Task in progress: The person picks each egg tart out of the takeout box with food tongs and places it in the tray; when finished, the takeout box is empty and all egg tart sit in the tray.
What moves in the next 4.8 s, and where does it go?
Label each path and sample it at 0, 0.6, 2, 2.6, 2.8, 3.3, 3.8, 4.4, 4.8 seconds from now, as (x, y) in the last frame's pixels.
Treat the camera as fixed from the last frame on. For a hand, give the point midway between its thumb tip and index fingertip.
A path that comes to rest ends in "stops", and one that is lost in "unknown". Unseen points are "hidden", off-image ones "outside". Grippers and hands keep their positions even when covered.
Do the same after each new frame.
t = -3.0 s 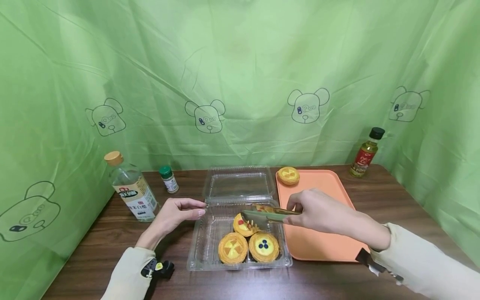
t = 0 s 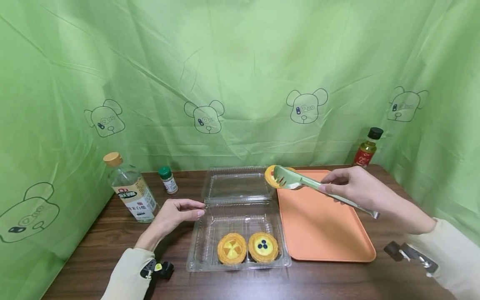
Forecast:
metal food tongs: (318, 186) (337, 183) (351, 186) (354, 185) (359, 183) (354, 185) (329, 192) (303, 206) (291, 217)
egg tart with red fruit: (277, 177) (299, 170) (319, 177) stops
right hand: (320, 189) (337, 184) (354, 189) (358, 187) (362, 186) (355, 185) (331, 192) (305, 209) (291, 221)

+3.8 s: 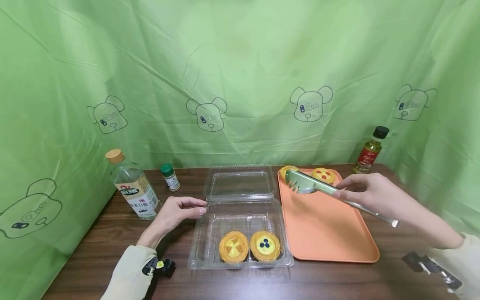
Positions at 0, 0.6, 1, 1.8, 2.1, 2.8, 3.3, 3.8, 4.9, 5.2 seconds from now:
metal food tongs: (333, 193) (306, 206) (294, 217) (273, 225) (272, 226) (267, 226) (269, 225) (268, 222) (307, 192) (320, 190)
egg tart with yellow fruit wedges: (234, 247) (234, 247) (234, 247) (234, 247) (234, 247) (233, 249) (232, 247) (230, 243) (263, 197) (278, 192)
right hand: (335, 192) (308, 209) (294, 221) (275, 227) (272, 227) (267, 229) (267, 228) (268, 224) (309, 193) (323, 191)

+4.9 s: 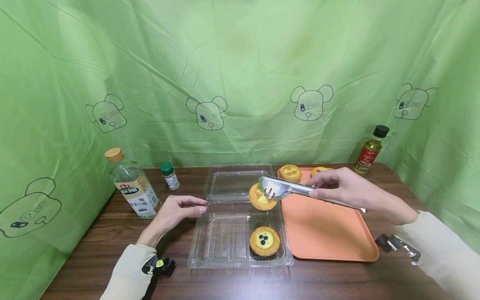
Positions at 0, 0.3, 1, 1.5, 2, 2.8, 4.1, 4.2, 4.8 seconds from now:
metal food tongs: (307, 191) (321, 189) (333, 191) (336, 193) (335, 193) (338, 194) (324, 201) (319, 203) (298, 213)
egg tart with yellow fruit wedges: (263, 196) (278, 192) (292, 191) stops
right hand: (309, 192) (323, 190) (336, 192) (338, 194) (337, 194) (340, 194) (325, 202) (320, 205) (301, 216)

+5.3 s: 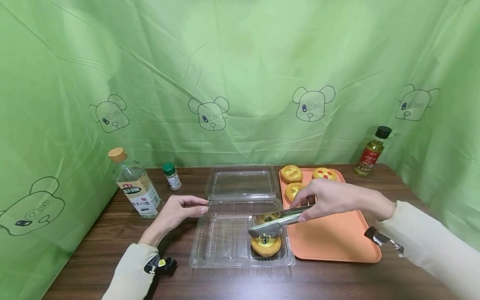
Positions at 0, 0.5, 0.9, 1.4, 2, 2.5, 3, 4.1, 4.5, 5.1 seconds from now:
metal food tongs: (294, 216) (294, 217) (290, 219) (292, 216) (292, 220) (294, 220) (297, 211) (339, 197) (359, 197) (370, 199)
egg tart with blueberries: (265, 242) (265, 242) (262, 243) (264, 246) (264, 249) (264, 247) (263, 231) (297, 203) (316, 198) (329, 197)
right hand: (297, 219) (296, 220) (292, 223) (294, 220) (293, 223) (295, 225) (298, 214) (341, 196) (362, 195) (374, 196)

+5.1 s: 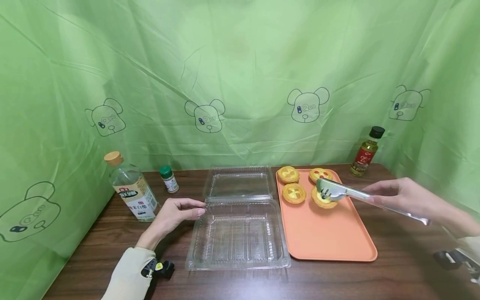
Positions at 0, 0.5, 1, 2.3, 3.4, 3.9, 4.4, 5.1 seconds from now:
metal food tongs: (365, 197) (368, 199) (367, 199) (386, 197) (398, 199) (396, 201) (393, 207) (392, 208)
right hand: (369, 195) (371, 198) (370, 197) (389, 193) (400, 198) (399, 199) (397, 204) (397, 206)

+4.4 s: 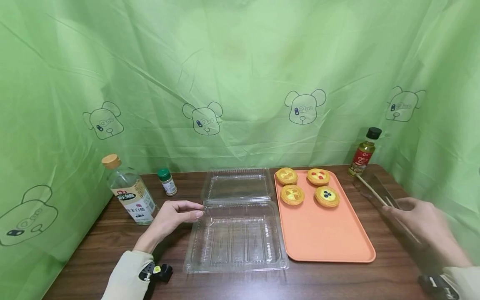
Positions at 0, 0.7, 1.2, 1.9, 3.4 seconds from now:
left hand: (199, 213) (199, 213) (199, 213) (200, 213) (200, 201)
right hand: (395, 204) (395, 207) (401, 200) (331, 188) (272, 198)

